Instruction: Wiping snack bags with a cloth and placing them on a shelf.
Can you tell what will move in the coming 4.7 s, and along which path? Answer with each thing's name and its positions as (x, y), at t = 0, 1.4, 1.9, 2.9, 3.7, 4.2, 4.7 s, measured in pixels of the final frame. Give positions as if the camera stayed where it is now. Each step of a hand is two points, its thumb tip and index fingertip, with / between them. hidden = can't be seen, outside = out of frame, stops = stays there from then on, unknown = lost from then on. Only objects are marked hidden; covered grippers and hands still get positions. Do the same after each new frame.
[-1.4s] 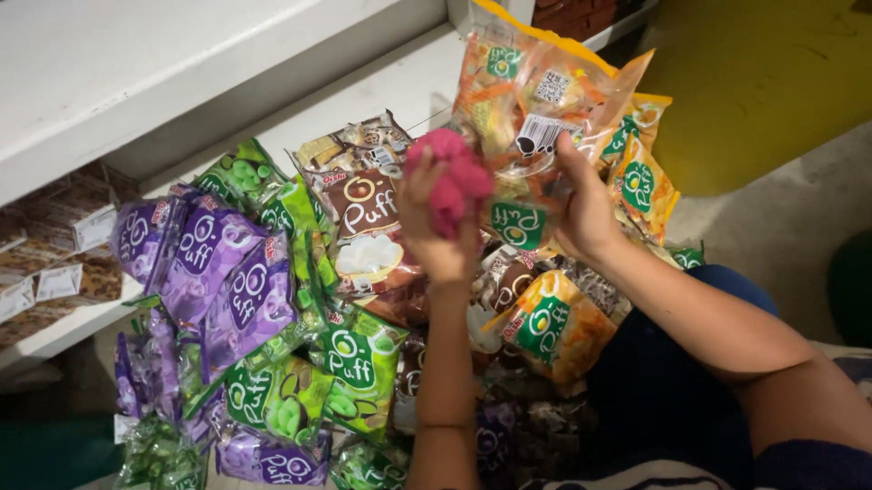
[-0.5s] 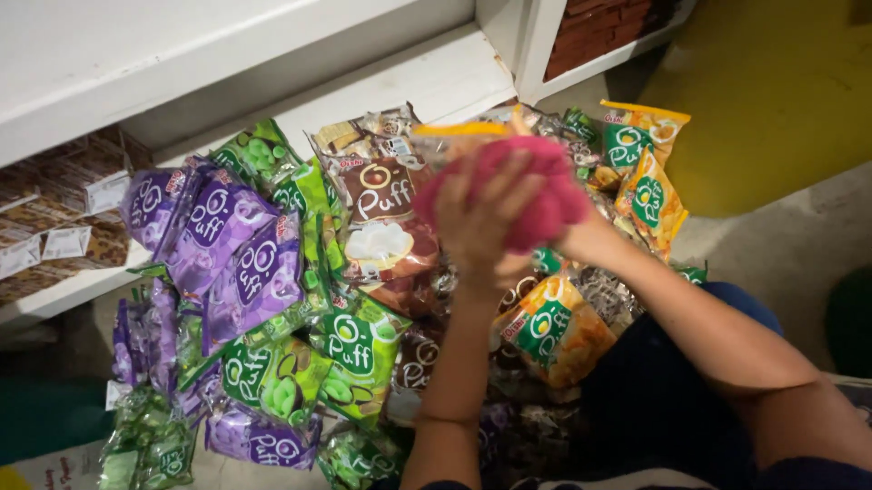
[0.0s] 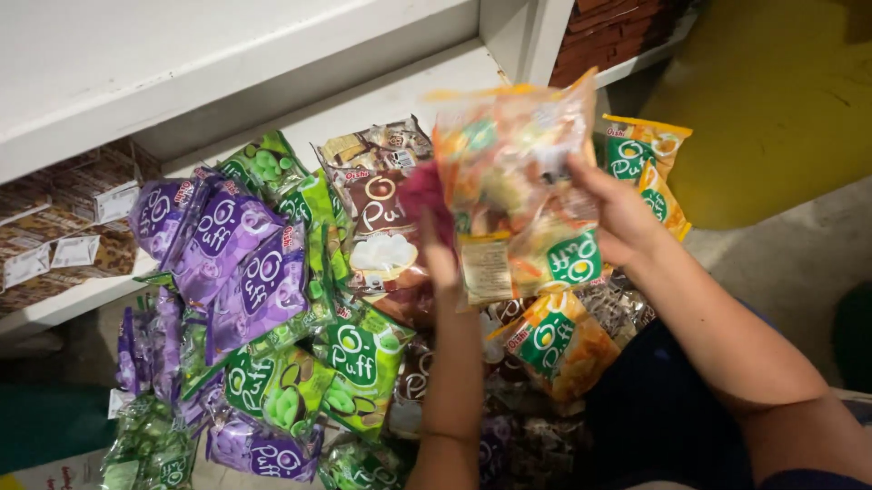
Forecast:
pink cloth: (425, 201) (545, 212) (535, 257) (566, 278) (570, 282) (552, 275) (393, 234)
orange O-Puff snack bag: (520, 191) (540, 142) (574, 153) (543, 175) (546, 183) (552, 178) (486, 254)
left hand: (421, 210)/(444, 184) (592, 232)/(581, 197) (570, 270)/(589, 250) (608, 281)/(595, 253) (593, 284)/(590, 251) (568, 276)/(555, 239) (408, 223)/(382, 212)
right hand: (572, 157)/(532, 158) (561, 149)/(520, 155) (625, 136)/(583, 138) (571, 186)/(547, 188) (586, 174)/(560, 168) (554, 187)/(523, 191) (523, 252)/(480, 209)

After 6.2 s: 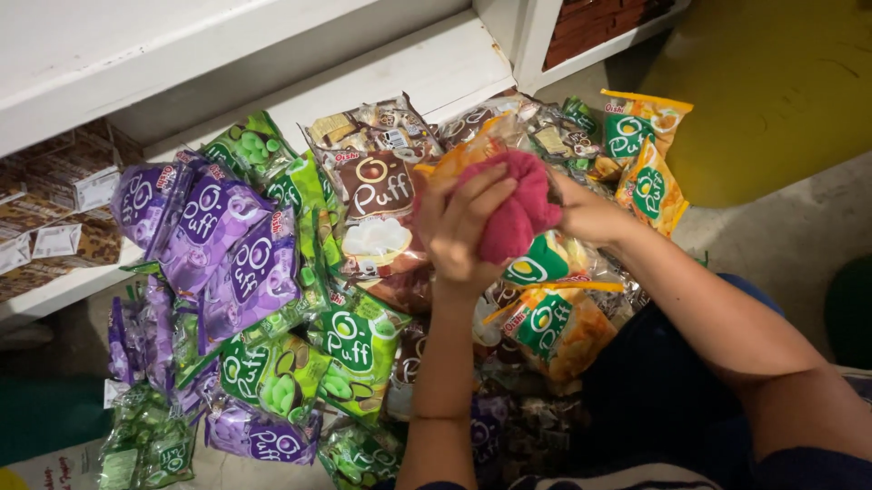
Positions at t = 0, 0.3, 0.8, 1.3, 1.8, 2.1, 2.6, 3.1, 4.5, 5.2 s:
pink cloth: (507, 204) (419, 185) (481, 238) stops
orange O-Puff snack bag: (518, 225) (522, 203) (578, 124) (522, 138) (465, 178) (473, 127) outside outside outside hidden
left hand: (522, 221)/(501, 179) (432, 191)/(407, 159) (499, 214)/(482, 165) (441, 208)/(408, 172) (336, 174)/(346, 182) (370, 62)/(363, 71) outside outside outside (493, 224)/(469, 179)
right hand: (526, 222)/(510, 159) (558, 214)/(531, 160) (622, 150)/(583, 126) (669, 102)/(627, 107) (553, 166)/(534, 151) (534, 177)/(504, 151) outside outside outside (565, 192)/(568, 173)

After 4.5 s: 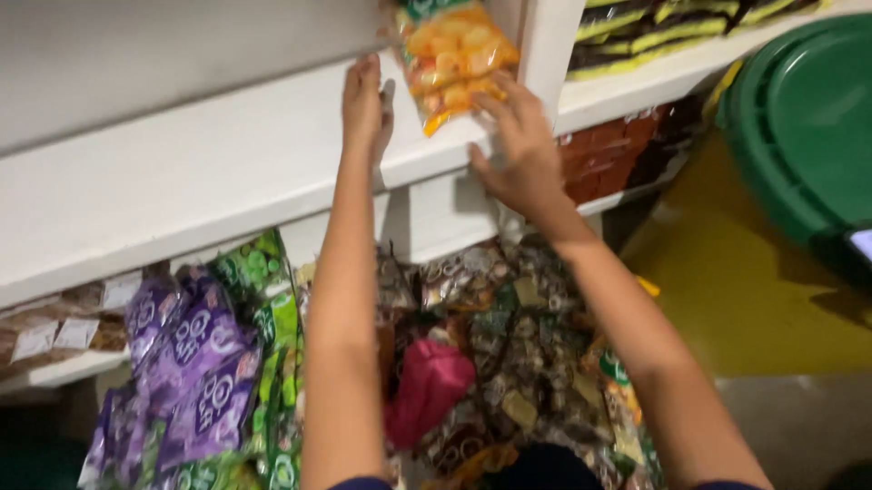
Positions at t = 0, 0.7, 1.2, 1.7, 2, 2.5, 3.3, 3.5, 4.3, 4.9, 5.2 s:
pink cloth: (428, 389) (428, 389) (426, 359) (439, 372) (464, 334) (396, 312) (454, 337) (401, 315) (519, 395) (525, 394) (411, 327)
orange O-Puff snack bag: (620, 388) (620, 388) (615, 325) (649, 353) (576, 326) (430, 398) (443, 400) (436, 418) (506, 347) (449, 404) (453, 404)
left hand: (377, 61)/(382, 61) (425, 396)/(410, 346) (428, 398)/(433, 363) (434, 390)/(442, 347) (440, 371)/(433, 319) (407, 351)/(378, 335) (459, 386)/(440, 372) (416, 357)/(390, 339) (514, 452)/(472, 431) (498, 429)/(481, 429) (424, 374)/(398, 362)
right hand: (475, 145)/(478, 94) (526, 343)/(532, 325) (640, 340)/(653, 327) (654, 366)/(676, 349) (581, 328)/(580, 290) (497, 357)/(459, 325) (519, 352)/(477, 318) (529, 365)/(474, 326) (607, 323)/(545, 289) (566, 363)/(478, 375) (559, 361)/(499, 312)

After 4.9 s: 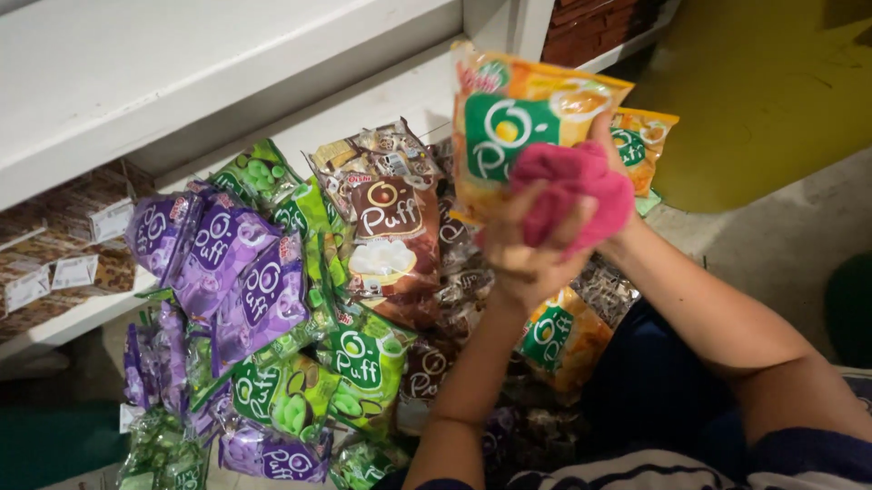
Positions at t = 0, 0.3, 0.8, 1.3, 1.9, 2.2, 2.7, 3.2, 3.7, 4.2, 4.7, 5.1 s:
pink cloth: (570, 195) (448, 171) (502, 173) (501, 171) (496, 180) (450, 186) (431, 188) (440, 177) (494, 184) (525, 200) (454, 192) (530, 201)
orange O-Puff snack bag: (529, 139) (528, 153) (518, 190) (515, 196) (514, 183) (511, 195) (504, 189) (511, 187) (509, 192) (527, 158) (540, 144) (551, 128)
left hand: (557, 212)/(550, 191) (476, 191)/(456, 166) (521, 194)/(507, 171) (520, 200)/(509, 169) (521, 193)/(494, 194) (464, 191)/(436, 170) (448, 181)/(420, 161) (469, 175)/(442, 151) (530, 193)/(507, 163) (550, 208)/(527, 178) (478, 187)/(456, 168) (559, 213)/(546, 186)
right hand: (615, 114)/(533, 158) (609, 113)/(539, 108) (567, 152)/(520, 150) (554, 161)/(518, 153) (572, 137)/(513, 143) (562, 150)/(510, 154) (567, 149)/(513, 146) (573, 138)/(512, 140) (569, 147)/(513, 148) (604, 118)/(540, 125) (620, 101)/(553, 95) (637, 96)/(571, 90)

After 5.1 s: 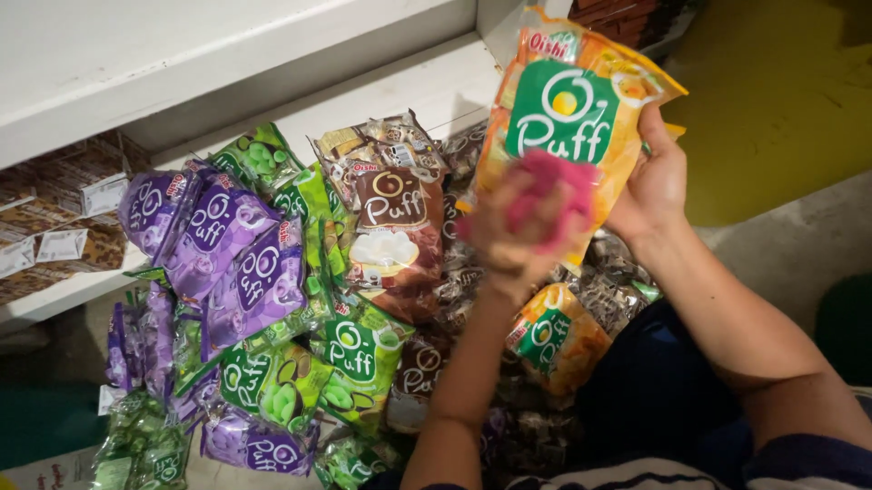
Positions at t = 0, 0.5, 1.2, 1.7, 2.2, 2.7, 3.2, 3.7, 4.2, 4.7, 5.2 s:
pink cloth: (542, 201) (580, 204) (445, 203) (474, 210) (495, 179) (603, 216) (502, 184) (520, 176) (610, 213) (472, 183) (479, 172)
orange O-Puff snack bag: (565, 129) (566, 127) (556, 157) (520, 174) (568, 166) (537, 166) (576, 189) (583, 196) (547, 175) (576, 183) (565, 211)
left hand: (571, 215)/(561, 187) (603, 217)/(593, 189) (425, 171)/(412, 155) (520, 188)/(499, 164) (491, 163)/(463, 149) (641, 253)/(616, 205) (518, 178)/(495, 155) (547, 175)/(532, 150) (642, 222)/(626, 188) (471, 159)/(458, 146) (492, 161)/(472, 145)
right hand: (655, 101)/(588, 92) (648, 102)/(588, 97) (629, 106)/(568, 109) (520, 186)/(522, 131) (635, 115)/(558, 125) (604, 134)/(533, 162) (607, 135)/(542, 146) (589, 135)/(536, 153) (589, 134)/(524, 147) (608, 125)/(550, 126) (642, 139)/(620, 153)

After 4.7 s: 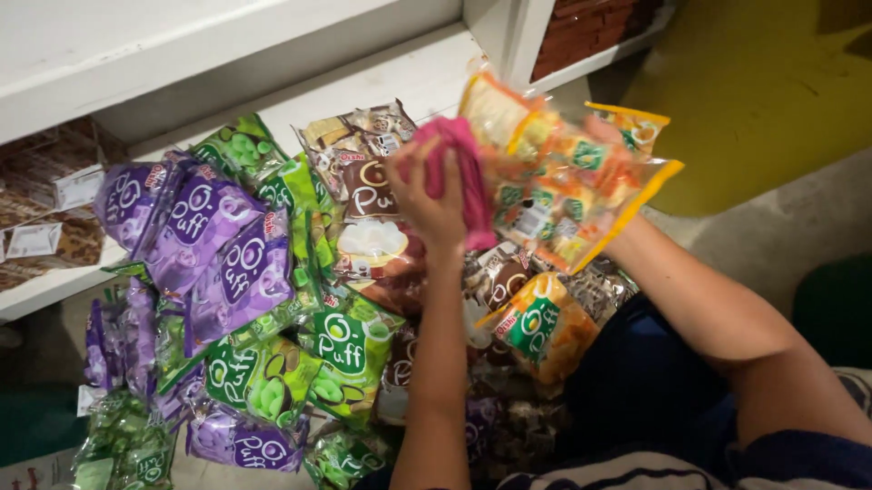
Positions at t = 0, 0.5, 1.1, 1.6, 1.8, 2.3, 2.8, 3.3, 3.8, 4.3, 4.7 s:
pink cloth: (455, 177) (462, 165) (515, 200) (483, 239) (483, 239) (483, 239) (483, 239) (483, 239) (483, 239) (483, 239) (489, 199)
orange O-Puff snack bag: (559, 174) (548, 203) (606, 128) (510, 106) (488, 58) outside outside outside outside hidden hidden
left hand: (453, 151)/(439, 139) (473, 153)/(453, 137) (550, 214)/(536, 189) (506, 157)/(455, 100) (464, 110)/(418, 59) outside outside outside outside (474, 139)/(464, 110) (517, 222)/(496, 179)
right hand: (588, 116)/(531, 118) (621, 130)/(600, 144) (653, 73)/(580, 63) (536, 116)/(548, 45) (531, 73)/outside outside outside outside outside outside (605, 155)/(607, 141)

